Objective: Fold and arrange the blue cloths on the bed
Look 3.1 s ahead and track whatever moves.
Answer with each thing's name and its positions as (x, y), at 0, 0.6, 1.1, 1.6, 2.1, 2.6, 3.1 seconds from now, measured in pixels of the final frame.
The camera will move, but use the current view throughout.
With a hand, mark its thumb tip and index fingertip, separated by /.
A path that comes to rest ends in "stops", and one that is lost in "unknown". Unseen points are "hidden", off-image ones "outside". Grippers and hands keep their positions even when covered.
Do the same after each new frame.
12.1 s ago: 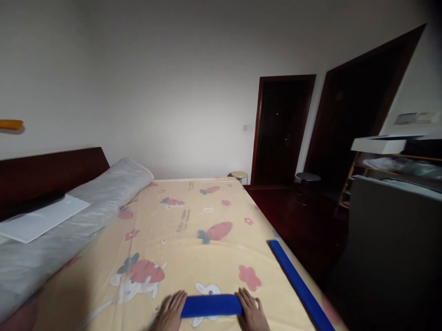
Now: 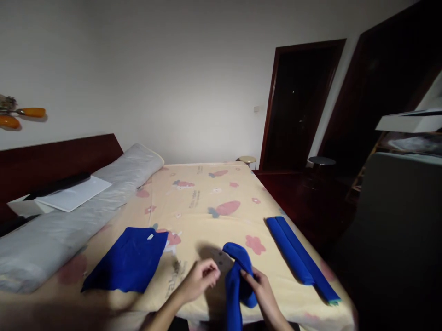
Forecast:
long blue cloth: (238, 280) (219, 297) (222, 300) (229, 289) (224, 277) (237, 264) (234, 281)
left hand: (214, 266)/(213, 273) (226, 280)/(217, 286) (232, 290)/(219, 290) (208, 259)/(197, 266) (186, 259)/(184, 251) (169, 254)/(164, 258) (164, 260)/(161, 259)
right hand: (241, 269)/(237, 272) (222, 298)/(217, 304) (226, 298)/(220, 306) (246, 267)/(243, 273) (275, 249)/(273, 245) (288, 250)/(291, 252) (302, 270)/(298, 271)

